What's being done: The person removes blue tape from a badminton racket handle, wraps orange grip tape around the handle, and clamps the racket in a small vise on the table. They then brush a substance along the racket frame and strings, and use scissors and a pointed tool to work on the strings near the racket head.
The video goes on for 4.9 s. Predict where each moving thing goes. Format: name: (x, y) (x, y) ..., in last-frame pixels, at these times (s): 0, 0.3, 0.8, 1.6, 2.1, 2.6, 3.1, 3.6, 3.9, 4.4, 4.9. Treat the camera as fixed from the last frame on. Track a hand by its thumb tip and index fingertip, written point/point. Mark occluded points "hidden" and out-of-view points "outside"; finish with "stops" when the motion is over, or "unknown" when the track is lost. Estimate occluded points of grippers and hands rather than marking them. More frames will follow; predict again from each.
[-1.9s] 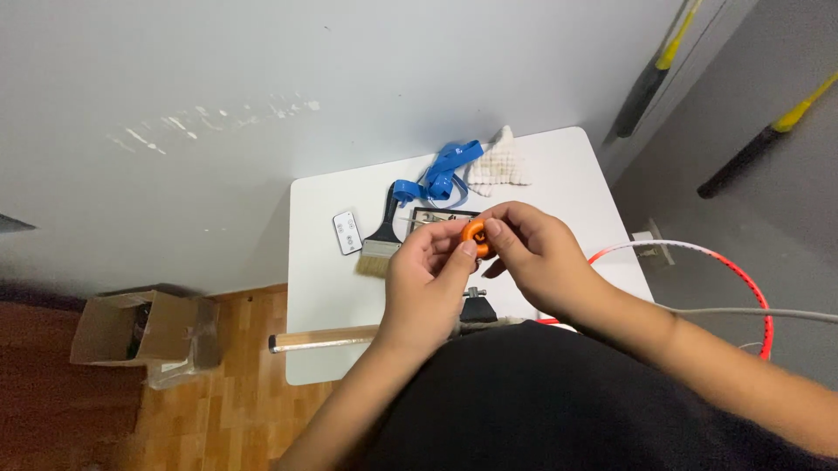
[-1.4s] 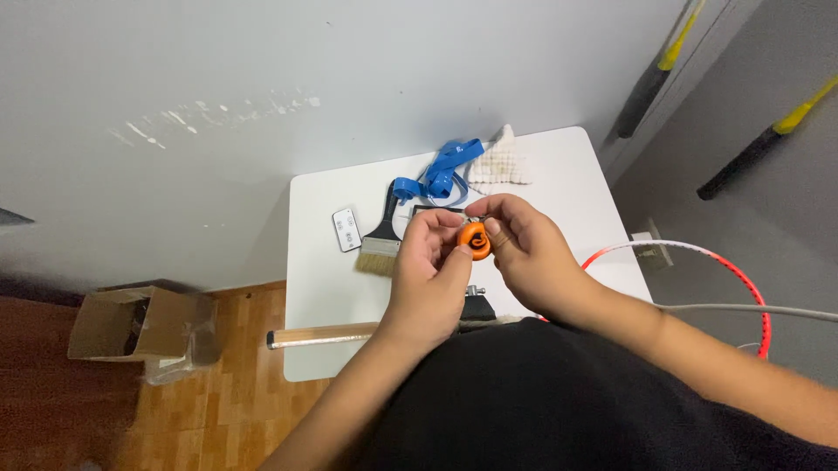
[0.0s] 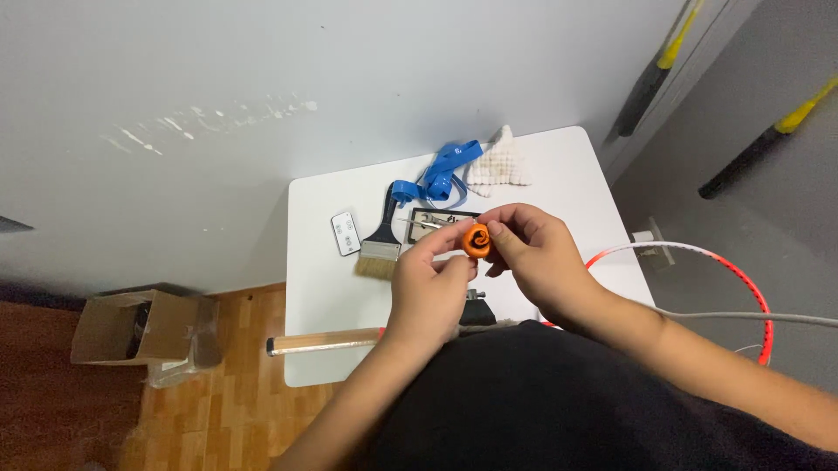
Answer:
small orange tape roll: (478, 241) (471, 261) (444, 219) (426, 221) (421, 227) stops
red and white badminton racket: (547, 323) (547, 323) (547, 323) (547, 323) (465, 323) (462, 325) (459, 324) (457, 328) (474, 321) (497, 324) (522, 333)
left hand: (464, 259)/(471, 223) (488, 269)/(481, 252) (444, 217)/(438, 212) (425, 223)/(419, 217) (449, 323)/(425, 338) (440, 305)/(427, 324) (434, 311)/(422, 338) (408, 265)/(390, 263) (404, 264)/(377, 237) (489, 327)/(468, 299) (496, 342)/(482, 295)
right hand: (491, 223)/(478, 226) (486, 250)/(479, 253) (498, 313)/(497, 307) (490, 294)/(498, 312) (472, 313)/(491, 314) (466, 318)/(493, 316) (462, 312)/(500, 307) (463, 315)/(497, 310) (473, 298)/(492, 306) (478, 301)/(500, 300) (536, 277)/(557, 279)

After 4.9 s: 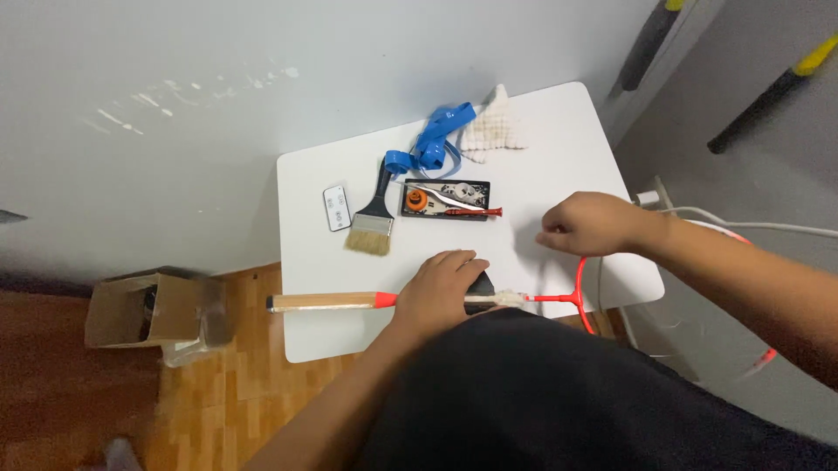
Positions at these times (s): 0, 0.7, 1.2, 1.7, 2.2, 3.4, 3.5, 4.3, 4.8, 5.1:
red and white badminton racket: (524, 298) (526, 293) (505, 266) (474, 265) stops
small table vise: (481, 288) (480, 281) (457, 285) (442, 307) stops
black-handled paintbrush: (375, 213) (375, 213) (375, 213) (373, 206) (371, 215) (499, 210) (487, 217) (459, 152) (450, 149) (497, 84)
small white remote: (337, 207) (337, 207) (337, 207) (326, 198) (321, 192) stops
left hand: (499, 309)/(483, 262) (505, 307)/(477, 257) (489, 298)/(441, 261) (395, 235)/(356, 213) (390, 220)/(375, 242) (414, 273)/(364, 245) stops
right hand: (538, 242)/(560, 243) (683, 211)/(688, 238) (677, 222)/(685, 220) (558, 274)/(558, 253) (738, 321)/(723, 325) (480, 229)/(478, 218) (470, 225)/(474, 213) (450, 161)/(448, 151) (446, 170)/(441, 165) (486, 86)/(489, 84)

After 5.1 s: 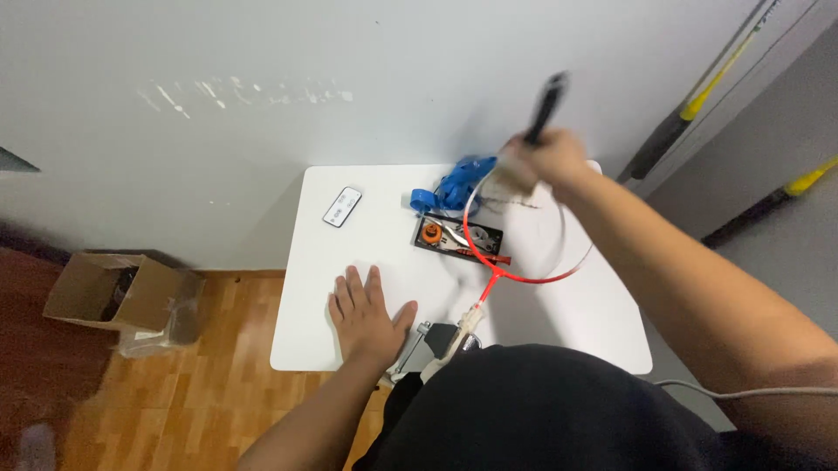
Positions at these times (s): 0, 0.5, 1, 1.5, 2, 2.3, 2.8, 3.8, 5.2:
black-handled paintbrush: (528, 147) (489, 182) (462, 205) (485, 190) (524, 125) (478, 185) (469, 253) (624, 159) (668, 255)
right hand: (515, 146)/(517, 144) (477, 188)/(468, 185) (461, 214)/(439, 210) (485, 198)/(466, 189) (508, 136)/(514, 130) (469, 201)/(458, 196) (482, 278)/(473, 283) (610, 147)/(615, 153) (675, 234)/(657, 243)

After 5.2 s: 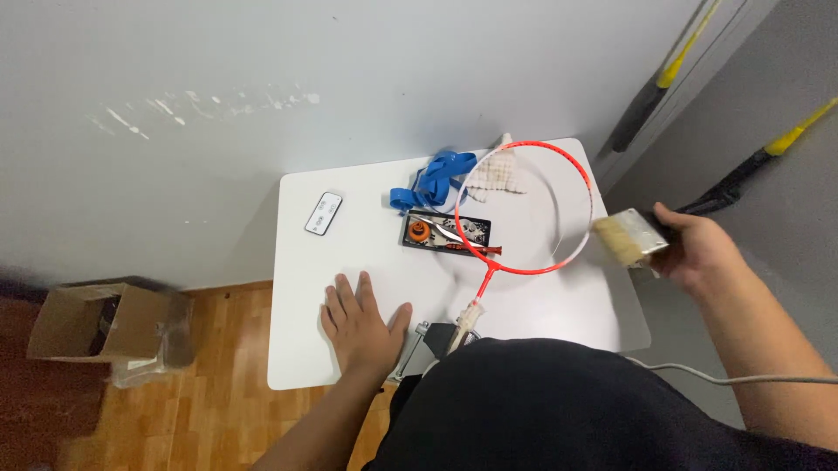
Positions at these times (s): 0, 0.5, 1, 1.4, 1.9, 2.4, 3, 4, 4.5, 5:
black-handled paintbrush: (659, 225) (654, 227) (629, 244) (541, 257) (552, 251) (624, 207) (625, 157) (589, 115) (521, 115) (486, 128)
left hand: (407, 307)/(359, 274) (408, 307)/(361, 274) (410, 303)/(361, 272) (484, 310)/(469, 314) (482, 316)/(464, 324) (485, 316)/(466, 320) stops
right hand: (663, 203)/(647, 214) (667, 210)/(647, 220) (628, 220)/(625, 234) (527, 260)/(526, 256) (537, 245)/(541, 246) (618, 192)/(617, 194) (622, 146)/(622, 147) (579, 110)/(576, 108) (511, 127)/(507, 119) (463, 106)/(469, 130)

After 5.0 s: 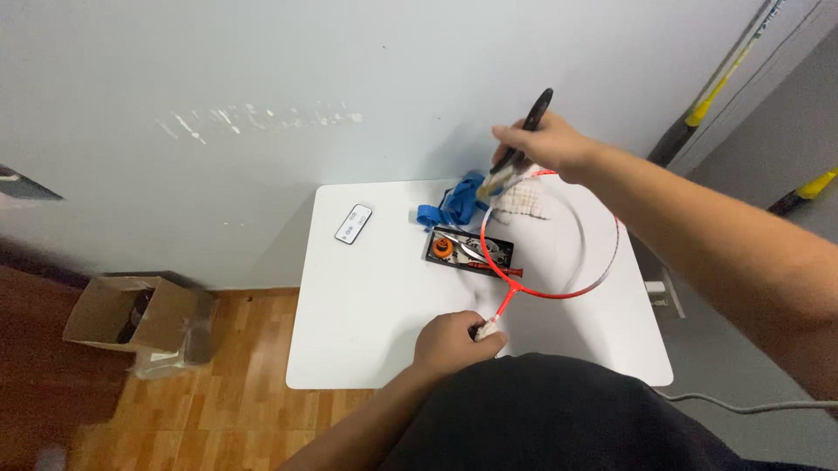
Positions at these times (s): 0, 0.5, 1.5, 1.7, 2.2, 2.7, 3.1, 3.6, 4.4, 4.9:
black-handled paintbrush: (515, 154) (481, 215) (520, 180) (583, 156) (499, 237) (627, 138) (663, 216) (688, 224) (649, 253) (645, 299)
right hand: (494, 132)/(497, 155) (448, 188)/(474, 215) (512, 154)/(519, 175) (583, 122)/(579, 145) (466, 210)/(481, 236) (642, 94)/(635, 121) (639, 182)/(651, 204) (665, 190)/(668, 188) (626, 216)/(626, 227) (616, 261)/(615, 259)

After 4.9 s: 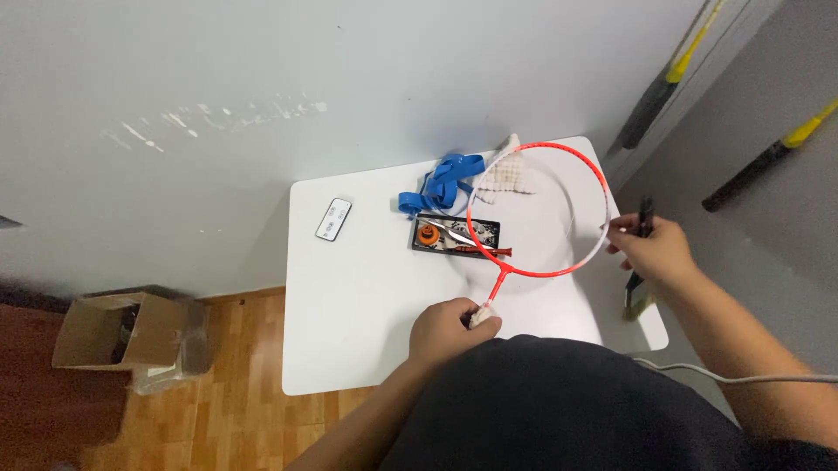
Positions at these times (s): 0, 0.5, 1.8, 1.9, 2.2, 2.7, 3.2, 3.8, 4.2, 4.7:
black-handled paintbrush: (640, 266) (635, 279) (613, 286) (611, 287) (595, 281) (583, 284) (670, 286) (695, 138) (659, 147) (649, 169)
right hand: (609, 229)/(608, 228) (612, 245)/(613, 251) (591, 264)/(593, 268) (590, 266)/(592, 270) (577, 273)/(587, 278) (565, 283)/(573, 282) (655, 248)/(655, 259) (709, 105)/(700, 149) (650, 124)/(679, 153) (656, 128)/(668, 155)

